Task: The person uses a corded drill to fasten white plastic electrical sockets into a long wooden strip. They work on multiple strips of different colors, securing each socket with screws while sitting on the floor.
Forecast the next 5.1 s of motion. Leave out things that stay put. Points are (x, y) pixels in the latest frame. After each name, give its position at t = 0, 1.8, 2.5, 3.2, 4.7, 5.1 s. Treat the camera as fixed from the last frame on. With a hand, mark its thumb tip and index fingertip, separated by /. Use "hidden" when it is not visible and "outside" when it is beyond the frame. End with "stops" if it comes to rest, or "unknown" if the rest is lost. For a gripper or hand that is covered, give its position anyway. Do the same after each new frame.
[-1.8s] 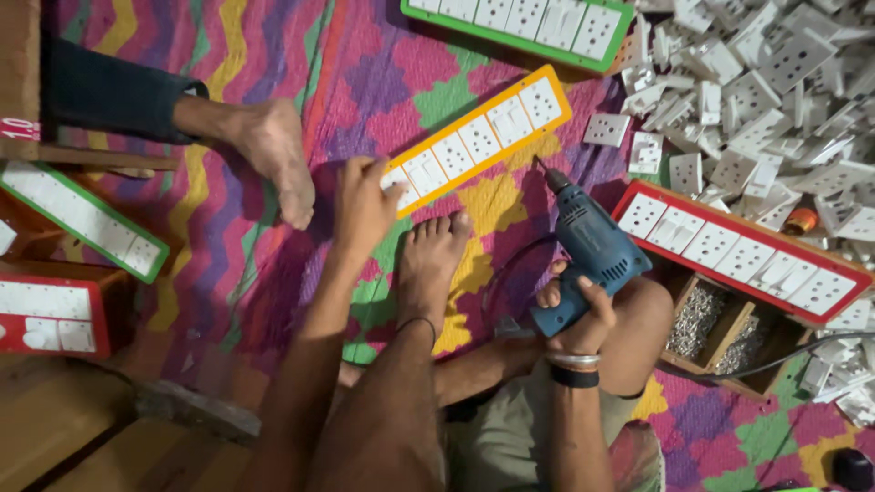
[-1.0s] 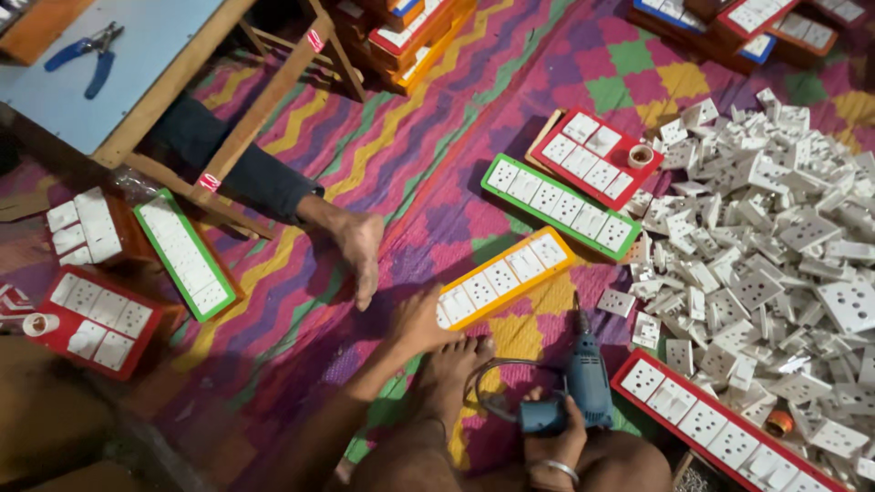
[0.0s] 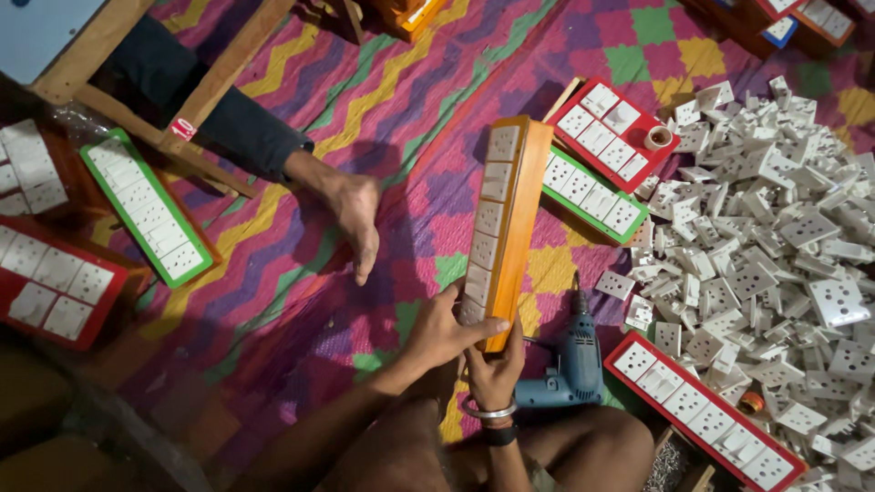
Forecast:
blue corded drill: (580, 364) (580, 364) (580, 364) (580, 364) (668, 348) (617, 342)
green-framed socket panel: (581, 190) (581, 190) (555, 210) (493, 248) (530, 250) (512, 258)
long wooden box base: (574, 219) (574, 219) (547, 216) (505, 244) (531, 255) (531, 255)
left hand: (501, 324)/(484, 284) (434, 282)/(429, 261) (460, 280)/(451, 252) (503, 273)/(504, 220) (544, 271)/(550, 215) (551, 263)/(552, 237)
right hand: (463, 340)/(507, 309) (608, 58)/(631, 42) (583, 282)/(622, 248) (533, 428)/(579, 428) (627, 384)/(636, 360) (581, 387)/(593, 363)

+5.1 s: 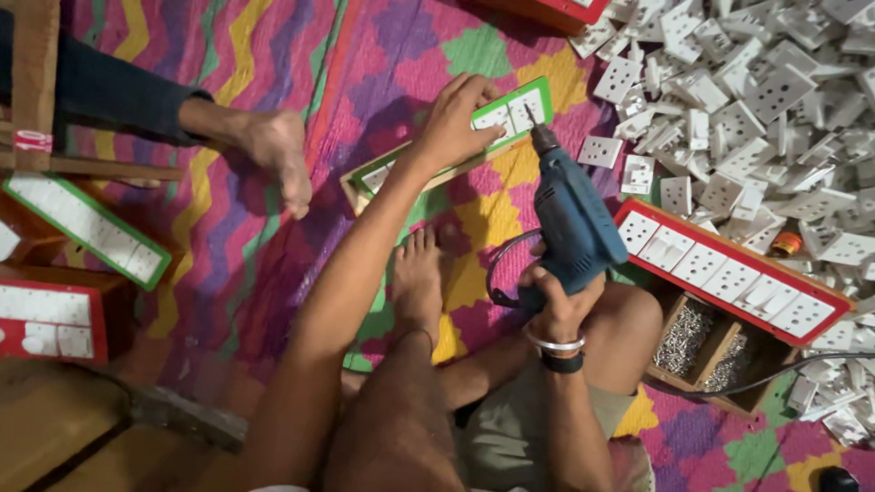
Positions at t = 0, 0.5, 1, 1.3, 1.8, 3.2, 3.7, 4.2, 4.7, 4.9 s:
blue corded drill: (573, 219) (577, 220) (578, 218) (560, 229) (557, 225) (511, 236) (512, 233) (503, 241) (502, 239) (485, 253)
left hand: (501, 132)/(495, 99) (505, 128)/(515, 95) (499, 133)/(515, 99) (496, 134)/(497, 100) (490, 135)/(489, 110) (451, 146)/(446, 126) (458, 143)/(457, 116) (440, 152)/(437, 130) (434, 163)/(437, 128) (420, 171)/(419, 137)
right hand: (542, 273)/(557, 240) (549, 268)/(560, 236) (553, 264)/(561, 235) (535, 278)/(554, 247) (535, 274)/(545, 246) (496, 287)/(512, 262) (497, 278)/(519, 254) (489, 293)/(504, 265) (486, 290)/(501, 267) (475, 304)/(490, 272)

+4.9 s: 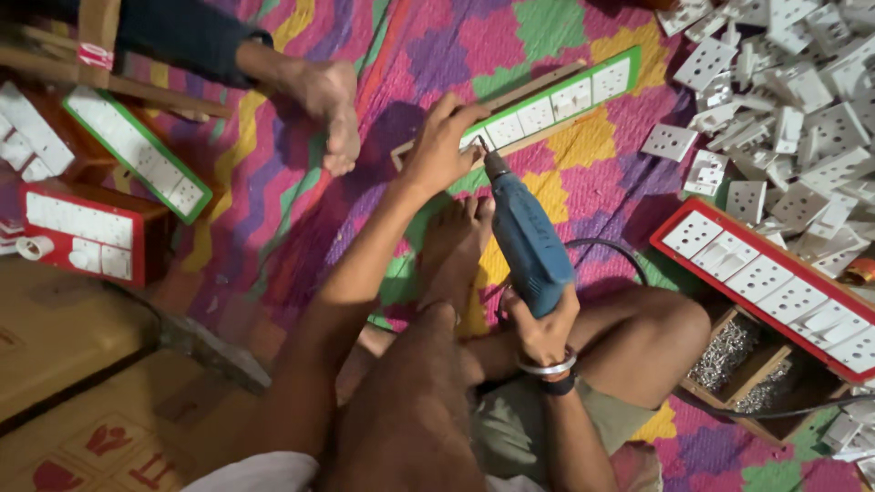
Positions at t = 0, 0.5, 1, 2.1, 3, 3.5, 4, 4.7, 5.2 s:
blue corded drill: (529, 242) (521, 237) (504, 239) (487, 248) (478, 252) (464, 253) (462, 251) (653, 232) (651, 248)
left hand: (477, 147)/(482, 111) (476, 143)/(472, 115) (455, 146)/(451, 119) (438, 156)/(434, 132) (428, 158)/(431, 139) (429, 151)/(433, 141) (431, 154)/(435, 134) (467, 161)/(460, 126) (622, 67)/(644, 22)
right hand: (511, 291)/(532, 261) (506, 284)/(540, 246) (493, 291)/(527, 243) (481, 296)/(512, 241) (476, 301)/(506, 242) (467, 306)/(496, 248) (466, 300)/(495, 240) (621, 268)/(636, 244) (624, 275)/(626, 261)

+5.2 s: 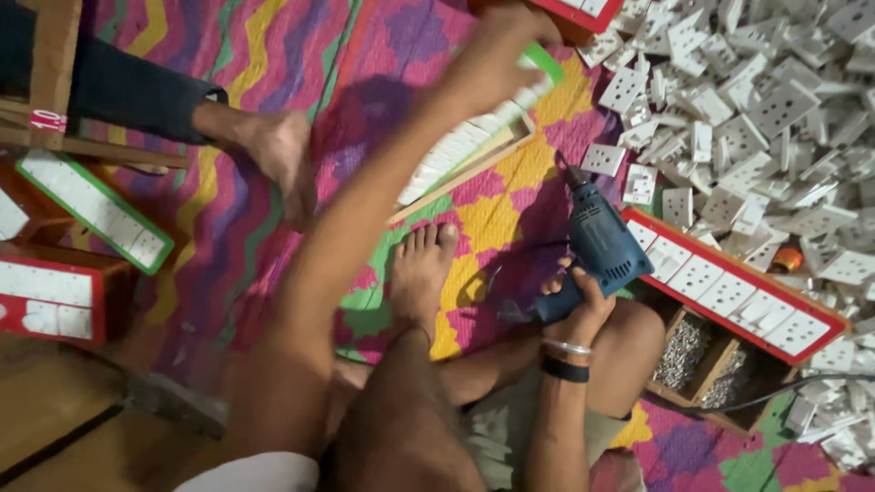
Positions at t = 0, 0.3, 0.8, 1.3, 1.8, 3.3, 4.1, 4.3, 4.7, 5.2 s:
blue corded drill: (602, 243) (596, 252) (574, 245) (572, 222) (576, 220) (551, 228) (539, 242) (533, 242) (538, 262) (516, 260)
green-framed socket panel: (472, 134) (407, 140) (438, 169) (428, 163) (428, 169) (428, 163) (435, 170) (432, 172) (439, 171) (434, 177)
left hand: (546, 78)/(557, 35) (331, 148)/(319, 124) (420, 191)/(403, 148) (490, 135)/(489, 111) (485, 138)/(485, 115) (467, 153)/(464, 127) (459, 165)/(455, 141) (458, 165)/(454, 142) (441, 184)/(443, 148) (431, 177)/(427, 161)
right hand: (580, 272)/(582, 257) (572, 280)/(571, 263) (548, 289)/(559, 255) (556, 268)/(558, 235) (559, 261)/(557, 239) (536, 274)/(539, 245) (524, 288)/(528, 262) (519, 286)/(528, 263) (524, 308)/(525, 273) (504, 308)/(508, 279)

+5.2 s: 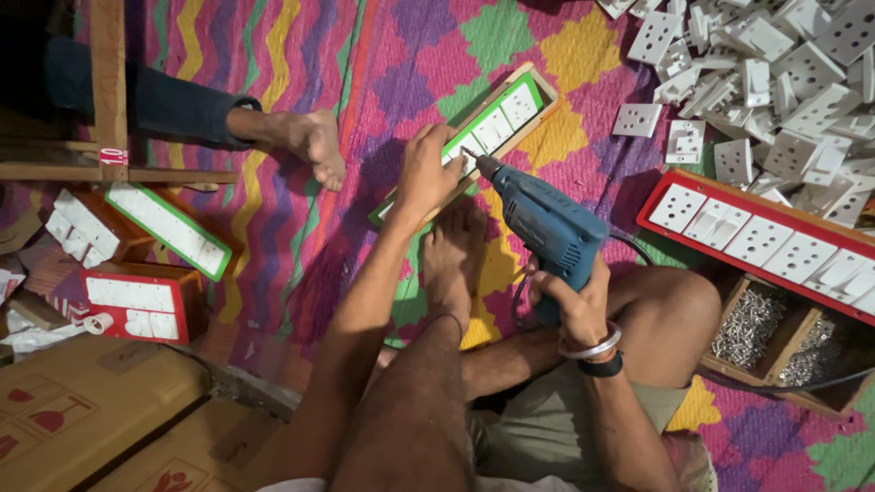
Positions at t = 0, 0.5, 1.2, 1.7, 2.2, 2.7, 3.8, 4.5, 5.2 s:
blue corded drill: (550, 225) (530, 243) (520, 239) (517, 236) (503, 245) (499, 245) (471, 265) (515, 254) (649, 215)
green-framed socket panel: (462, 153) (467, 152) (462, 148) (461, 145) (463, 144) (462, 142) (460, 140) (454, 147) (485, 154)
left hand: (459, 154)/(453, 137) (441, 171)/(437, 147) (435, 168)/(431, 151) (438, 170)/(430, 145) (425, 184)/(415, 166) (417, 187)/(412, 163) (399, 198)/(394, 180) (394, 209)/(390, 194) (421, 211)/(417, 199)
right hand: (540, 276)/(543, 247) (525, 296)/(534, 258) (519, 292)/(527, 256) (516, 284)/(529, 248) (505, 298)/(511, 261) (501, 295)/(512, 255) (487, 316)/(494, 252) (518, 304)/(524, 259) (634, 261)/(634, 234)

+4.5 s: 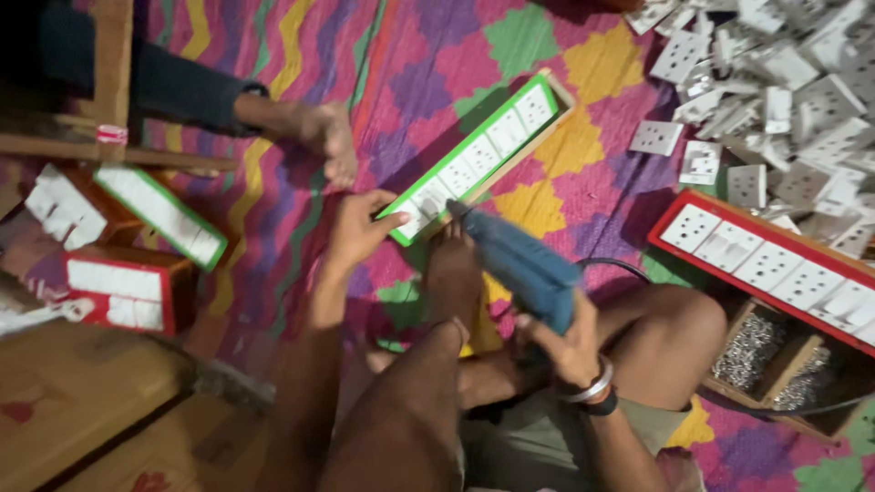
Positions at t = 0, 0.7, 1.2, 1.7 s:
blue corded drill: (524, 271) (656, 244) (642, 230) (654, 223)
green-framed socket panel: (470, 161) (499, 171) (498, 164) (475, 139)
long wooden box base: (485, 154) (485, 154) (489, 164) (493, 174)
left hand: (405, 215)/(402, 201) (431, 221)/(427, 208) (475, 229)/(440, 173) (474, 229)/(451, 183)
right hand: (523, 319)/(531, 276) (639, 287)/(639, 262) (633, 274)/(615, 251) (624, 275)/(638, 242)

